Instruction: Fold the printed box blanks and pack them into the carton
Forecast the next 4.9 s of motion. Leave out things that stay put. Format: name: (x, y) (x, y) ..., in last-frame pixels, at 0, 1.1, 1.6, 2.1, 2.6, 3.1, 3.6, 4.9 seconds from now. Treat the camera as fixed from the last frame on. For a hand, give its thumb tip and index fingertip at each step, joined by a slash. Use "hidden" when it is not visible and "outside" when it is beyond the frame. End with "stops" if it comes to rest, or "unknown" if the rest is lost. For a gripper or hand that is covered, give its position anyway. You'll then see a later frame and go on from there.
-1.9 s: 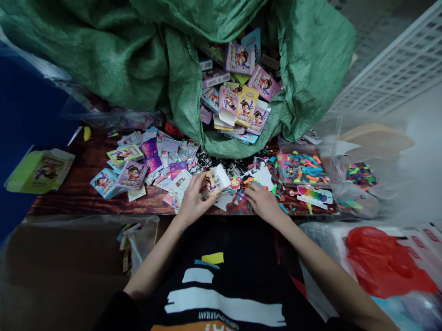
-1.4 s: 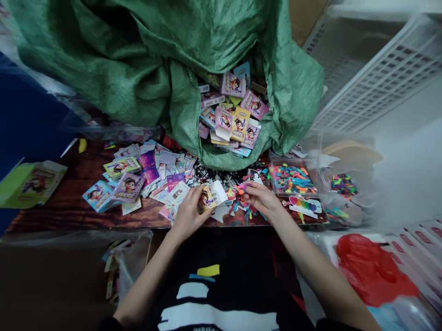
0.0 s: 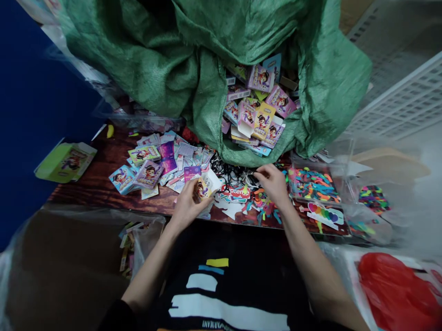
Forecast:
yellow printed box: (205, 187) (198, 183) (201, 185) (212, 187) (210, 192) (206, 191) (206, 189) (219, 205)
black cord with yellow charm: hidden hidden (235, 164) (221, 182) (214, 177) hidden hidden hidden
left hand: (209, 196)/(203, 179) (205, 193)/(198, 177) (207, 195)/(200, 178) (215, 197)/(211, 179) (219, 202)/(213, 183) (217, 199)/(209, 180) (216, 197)/(209, 179) (222, 206)/(216, 186)
right hand: (253, 173)/(254, 175) (236, 166)/(233, 165) (238, 164)/(235, 163) (222, 182)/(220, 183) (213, 160)/(210, 161) (223, 184)/(220, 186) (216, 195)/(215, 198) (227, 192)/(227, 195)

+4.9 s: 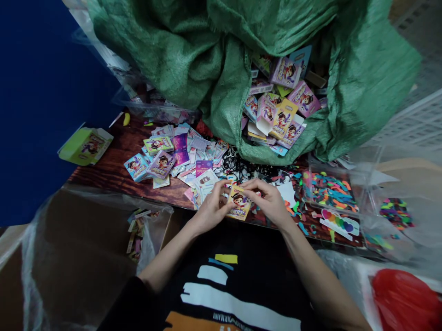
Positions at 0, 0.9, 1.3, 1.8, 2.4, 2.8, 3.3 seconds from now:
yellow printed box: (238, 202) (234, 216) (184, 173) (158, 160) stops
pink printed box: (267, 112) (267, 112) (267, 112) (267, 112) (246, 111) (222, 194) (222, 194)
green woven sack of boxes: (245, 57) (245, 57) (245, 57) (245, 57) outside (260, 12) outside
light blue printed box: hidden hidden hidden hidden hidden (221, 122) (211, 91)
left hand: (236, 204)/(231, 183) (233, 211)/(240, 200) (181, 172)/(177, 156) (190, 170)/(180, 154) (232, 138)/(237, 130) (208, 129)/(209, 122) (207, 105)/(212, 107)
right hand: (244, 191)/(243, 194) (242, 205)/(240, 207) (253, 191)/(249, 193) (251, 139)/(273, 106) (257, 133)/(261, 113) (263, 131)/(260, 117) (285, 134)/(282, 115)

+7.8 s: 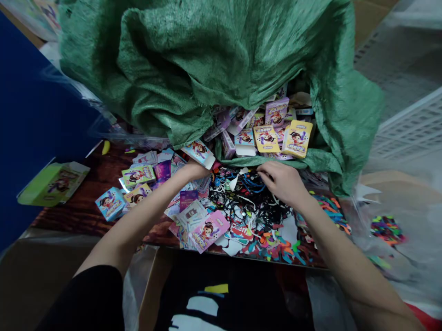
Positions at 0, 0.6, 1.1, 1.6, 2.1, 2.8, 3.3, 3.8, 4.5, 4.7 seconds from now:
pink printed box: (209, 231) (209, 231) (209, 231) (211, 232) (221, 218) (186, 218) (183, 225) (173, 239) (232, 265) (233, 271)
green woven sack of boxes: (221, 74) (219, 69) (223, 97) stops
red Supreme sticker: hidden hidden (238, 231) (238, 231) (238, 231) (238, 231) (238, 231) (242, 218) hidden hidden
light blue printed box: (199, 153) (193, 152) (188, 152) stops
left hand: (216, 162)/(219, 158) (216, 155)/(215, 146) (198, 207)/(200, 194) (211, 244)/(210, 219) (224, 230)/(215, 200) (193, 236)/(186, 209) (189, 240)/(182, 212) (177, 250)/(177, 225) (225, 292)/(235, 248) (227, 290)/(239, 252)
right hand: (258, 172)/(252, 171) (242, 162)/(241, 153) (257, 169)/(250, 168) (217, 238)/(211, 219) (228, 209)/(235, 219) (245, 214)/(241, 205) (250, 207)/(247, 205) (253, 222)/(253, 224) (235, 233)/(229, 231) (236, 234)/(231, 233)

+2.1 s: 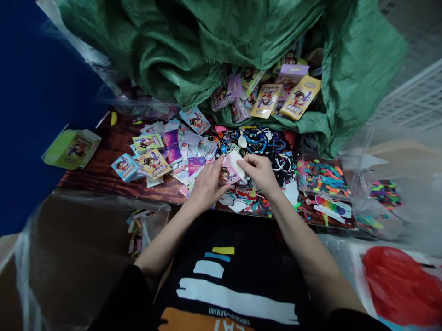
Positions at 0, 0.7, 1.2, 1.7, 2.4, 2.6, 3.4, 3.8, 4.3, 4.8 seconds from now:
pink printed box: (230, 171) (197, 173) (195, 179) (186, 189) (239, 209) (241, 214) (180, 196) (177, 194) (181, 201) (169, 233)
red Supreme sticker: (244, 190) (244, 190) (244, 190) (248, 179) hidden hidden (202, 202) (191, 192) hidden hidden
left hand: (232, 184)/(224, 157) (204, 187)/(196, 167) (201, 190)/(192, 170) (191, 196)/(188, 181) (233, 228)/(243, 196) (234, 229)/(246, 200) (185, 202)/(185, 187) (181, 198)/(180, 187) (182, 210)/(190, 195) (164, 242)/(175, 222)
right hand: (236, 162)/(243, 171) (251, 175)/(247, 169) (257, 167)/(253, 167) (259, 181)/(258, 183) (242, 185)/(237, 186) (244, 186)/(239, 187) (207, 189)/(206, 192) (209, 188)/(203, 186) (205, 195)/(199, 198) (209, 217)/(205, 220)

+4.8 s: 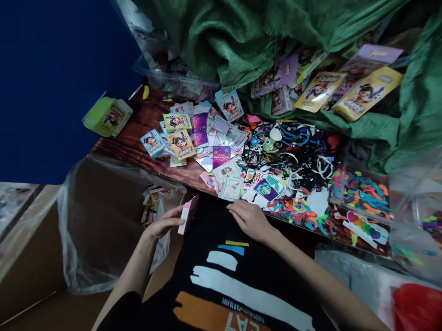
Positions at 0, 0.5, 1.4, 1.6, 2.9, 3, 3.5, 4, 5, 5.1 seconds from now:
pink printed box: (188, 215) (213, 197) (218, 199) (216, 201) (215, 196) (213, 189) (232, 180) (238, 181) (244, 180) (248, 182)
purple and green sticker card: (267, 189) (267, 188) (287, 206) (281, 193) (235, 177) (245, 161) (260, 179) (260, 182) (261, 181) hidden
left hand: (183, 222)/(193, 206) (211, 207)/(216, 189) (218, 207)/(221, 190) (217, 209)/(220, 192) (217, 206)/(218, 186) (217, 199)/(215, 178) (229, 190)/(235, 167) (230, 191)/(240, 168) (240, 189)/(246, 165) (242, 190)/(249, 167)
right hand: (231, 209)/(226, 211) (268, 187)/(268, 184) (287, 192)/(285, 184) (288, 186)/(295, 182) (245, 172)/(252, 171) (258, 160)/(264, 162) (271, 176)/(279, 175) (269, 177)/(274, 177) (265, 178)/(265, 184) (259, 181)/(260, 188)

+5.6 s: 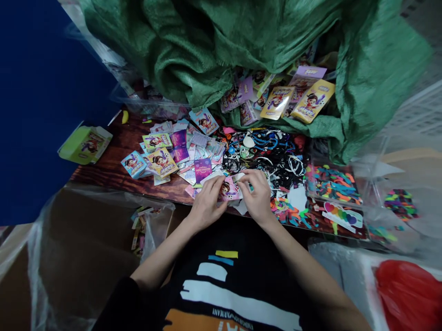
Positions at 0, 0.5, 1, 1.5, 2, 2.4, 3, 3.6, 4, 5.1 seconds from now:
pink printed box: (229, 188) (236, 190) (237, 186) (236, 188) (241, 189) (242, 189) (240, 189) (237, 188) (237, 187) (241, 188)
small neon pink trinket: hidden hidden hidden (301, 199) (294, 185) (284, 178) (278, 186) hidden hidden hidden
left hand: (225, 198)/(227, 175) (234, 199)/(238, 176) (241, 197)/(234, 174) (241, 201)/(236, 177) (239, 199)/(238, 177) (240, 198)/(240, 176) (237, 198)/(238, 175) stops
right hand: (241, 181)/(237, 185) (242, 186)/(235, 190) (298, 213)/(296, 211) (300, 195)/(298, 197) (289, 184)/(288, 185) (283, 181)/(283, 182) (277, 184)/(274, 185) (247, 184)/(245, 187) (245, 184)/(240, 186) (287, 187)/(286, 193)

